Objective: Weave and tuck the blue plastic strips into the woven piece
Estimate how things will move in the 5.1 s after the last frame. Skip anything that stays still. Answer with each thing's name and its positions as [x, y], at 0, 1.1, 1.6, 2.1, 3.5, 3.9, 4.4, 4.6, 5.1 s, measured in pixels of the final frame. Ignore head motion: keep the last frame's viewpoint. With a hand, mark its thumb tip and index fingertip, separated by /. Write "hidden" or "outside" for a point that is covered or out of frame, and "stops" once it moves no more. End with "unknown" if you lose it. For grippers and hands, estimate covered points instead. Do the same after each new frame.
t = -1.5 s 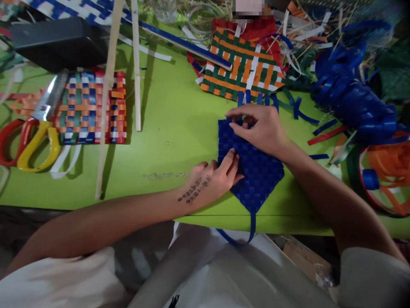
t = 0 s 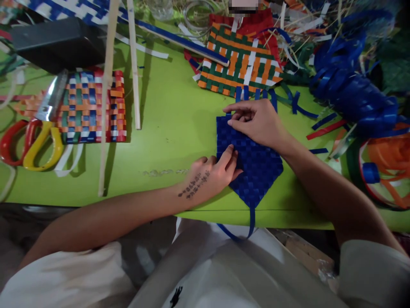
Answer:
blue woven plastic piece: [249, 156] [250, 156] [246, 156] [246, 154] [246, 154] [247, 154] [244, 152] [236, 149] [220, 158]
left hand: [239, 168]/[235, 152] [239, 168]/[234, 152] [221, 134]/[224, 130] [219, 130]/[222, 127] [219, 132]/[221, 123] [223, 131]/[219, 125] [225, 140]/[218, 114] [225, 125]/[227, 113] [221, 130]/[225, 123]
right hand: [228, 122]/[222, 115] [230, 124]/[223, 116] [229, 123]/[226, 114] [230, 123]/[224, 116] [229, 125]/[226, 117] [228, 127]/[225, 117] [229, 120]/[230, 109] [233, 111]/[237, 101] [232, 123]/[235, 122]

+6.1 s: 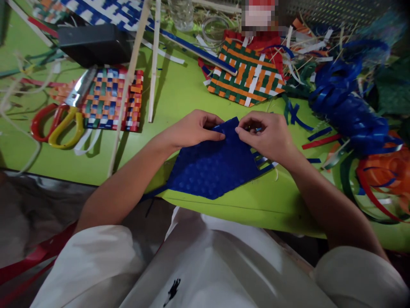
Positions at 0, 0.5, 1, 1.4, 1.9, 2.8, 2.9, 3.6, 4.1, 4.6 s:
blue woven plastic piece: [215, 161] [215, 162] [213, 164] [210, 168] [207, 170] [208, 171] [208, 170] [211, 168] [210, 166] [214, 162]
left hand: [227, 139]/[229, 133] [228, 140]/[229, 134] [227, 141]/[227, 134] [227, 145]/[229, 139] [227, 148]/[229, 140] [226, 146]/[230, 142] [226, 146]/[229, 141] [222, 141]/[228, 138] [224, 140]/[227, 137] [225, 137]/[228, 132]
right hand: [233, 129]/[239, 133] [233, 132]/[239, 136] [232, 137]/[238, 141] [233, 141]/[236, 144] [231, 144]/[236, 148] [232, 145]/[232, 149] [230, 144]/[231, 146] [230, 140]/[229, 139] [224, 138]/[232, 135] [227, 133]/[239, 131]

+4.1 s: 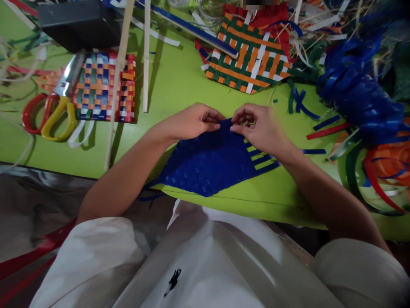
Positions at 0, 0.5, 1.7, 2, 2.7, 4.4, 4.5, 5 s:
blue woven plastic piece: [209, 158] [214, 154] [227, 128] [235, 75] [261, 53] [244, 50] [245, 56] [246, 63]
left hand: [224, 131]/[227, 128] [225, 128]/[228, 122] [227, 103]/[224, 99] [212, 74]/[204, 70] [236, 97]/[223, 91] [241, 108]/[226, 107] [237, 106]/[224, 109] [239, 103]/[228, 113]
right hand: [224, 128]/[232, 125] [227, 123]/[240, 120] [247, 102]/[243, 96] [243, 104]/[241, 104] [239, 98]/[246, 96] [239, 101]/[244, 109] [238, 105]/[243, 108] [238, 105]/[239, 109]

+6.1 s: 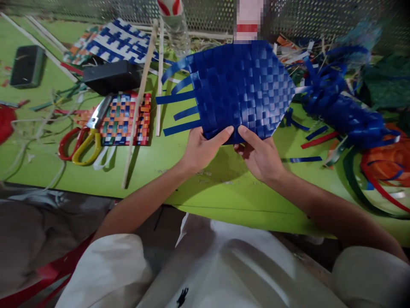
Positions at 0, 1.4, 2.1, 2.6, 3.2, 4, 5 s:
blue woven plastic piece: [238, 92] [239, 90] [242, 86] [241, 84] [246, 82] [247, 81] [250, 87]

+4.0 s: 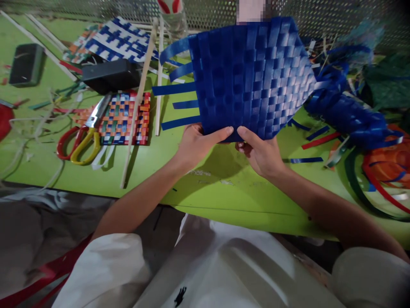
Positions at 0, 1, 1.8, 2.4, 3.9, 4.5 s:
blue woven plastic piece: [247, 80] [250, 86] [264, 85] [276, 80] [241, 159] [238, 159]
left hand: [237, 127]/[231, 123] [238, 124]/[229, 127] [229, 116]/[219, 130] [235, 120]/[227, 126] [231, 130]/[230, 122] [227, 128]/[228, 119]
right hand: [236, 129]/[242, 125] [236, 126]/[242, 131] [240, 122]/[246, 131] [248, 115]/[254, 123] [239, 109]/[233, 125] [232, 132]/[228, 126]

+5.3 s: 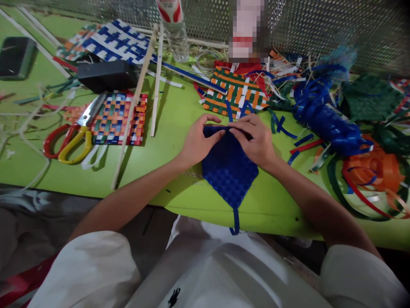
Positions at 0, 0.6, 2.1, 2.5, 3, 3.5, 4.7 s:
blue woven plastic piece: [230, 162] [231, 166] [229, 170] [233, 174] [233, 174] [233, 174] [234, 171]
left hand: [224, 132]/[220, 124] [226, 135]/[217, 120] [236, 138]/[219, 148] [220, 134]/[219, 135] [220, 149]/[222, 143] [223, 147]/[227, 143] [225, 146]/[224, 145]
right hand: [232, 129]/[226, 126] [231, 131]/[223, 130] [235, 130]/[230, 136] [232, 138]/[229, 142] [231, 148]/[226, 143] [228, 147]/[229, 141] [229, 135]/[225, 133]

